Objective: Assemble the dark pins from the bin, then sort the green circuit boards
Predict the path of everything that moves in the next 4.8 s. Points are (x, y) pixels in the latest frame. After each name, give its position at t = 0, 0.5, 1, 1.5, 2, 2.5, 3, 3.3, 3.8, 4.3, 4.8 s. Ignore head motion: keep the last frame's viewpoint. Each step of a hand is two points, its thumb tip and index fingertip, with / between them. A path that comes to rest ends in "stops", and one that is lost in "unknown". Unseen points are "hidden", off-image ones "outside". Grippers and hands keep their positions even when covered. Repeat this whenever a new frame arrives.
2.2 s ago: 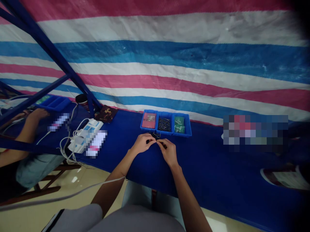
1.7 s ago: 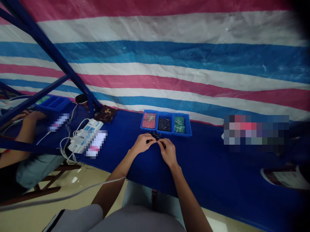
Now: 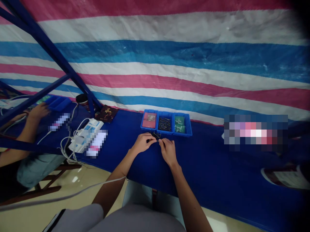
small dark pin: (158, 140) (158, 140) (158, 140) (158, 140) (160, 140) (173, 132) hidden hidden hidden hidden hidden
left hand: (157, 141)/(156, 141) (156, 140)/(156, 141) (156, 140)/(156, 141) (156, 140)/(156, 141) (156, 140)/(157, 141) (153, 136)/(153, 138) (152, 134)/(153, 136) (153, 134)/(153, 136) (156, 139)/(157, 137) (156, 140)/(156, 140) (156, 140)/(157, 141)
right hand: (160, 140)/(160, 145) (160, 141)/(160, 140) (161, 141)/(159, 142) (161, 140)/(160, 144) (162, 139)/(163, 147) (172, 133)/(171, 133) (159, 140)/(156, 138) (159, 140)/(156, 140) stops

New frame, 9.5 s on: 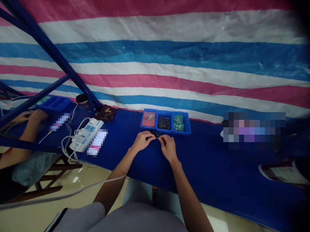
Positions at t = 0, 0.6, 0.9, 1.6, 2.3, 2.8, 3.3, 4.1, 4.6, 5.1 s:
small dark pin: (157, 138) (157, 137) (157, 137) (165, 135) hidden hidden hidden hidden hidden hidden
left hand: (155, 138)/(156, 139) (155, 137)/(156, 138) (155, 137)/(156, 138) (148, 130)/(148, 131) (147, 129)/(147, 131) (148, 131)/(149, 132) (155, 137)/(155, 137) stops
right hand: (160, 138)/(159, 140) (160, 138)/(158, 139) (160, 138)/(159, 140) (167, 135)/(165, 138) (156, 137)/(155, 136) stops

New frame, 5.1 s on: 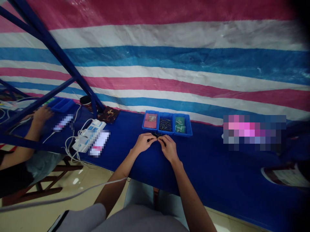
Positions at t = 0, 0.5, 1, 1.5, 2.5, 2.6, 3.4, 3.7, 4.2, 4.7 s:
small dark pin: (157, 139) (158, 139) (158, 139) (158, 138) (158, 138) (158, 138) (158, 139) (158, 139) (159, 138) (168, 133)
left hand: (157, 139)/(158, 140) (157, 139)/(158, 140) (157, 139)/(158, 140) (156, 138)/(157, 139) (156, 138)/(157, 139) (156, 138)/(157, 139) (156, 138)/(157, 140) (156, 138)/(157, 140) (156, 138)/(157, 139) (153, 134)/(153, 136)
right hand: (160, 139)/(157, 139) (161, 138)/(160, 142) (161, 139)/(158, 139) (161, 138)/(160, 141) (161, 138)/(160, 140) (161, 138)/(159, 139) (161, 139)/(159, 140) (161, 138)/(159, 140) (162, 137)/(162, 143) (169, 133)/(167, 134)

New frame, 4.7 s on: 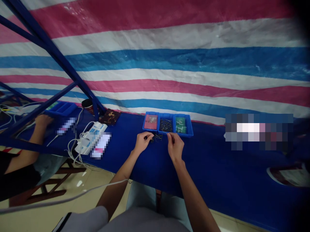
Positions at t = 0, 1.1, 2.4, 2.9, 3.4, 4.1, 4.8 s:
right hand: (169, 134)/(167, 135) (155, 142)/(154, 141) (159, 140)/(158, 141) stops

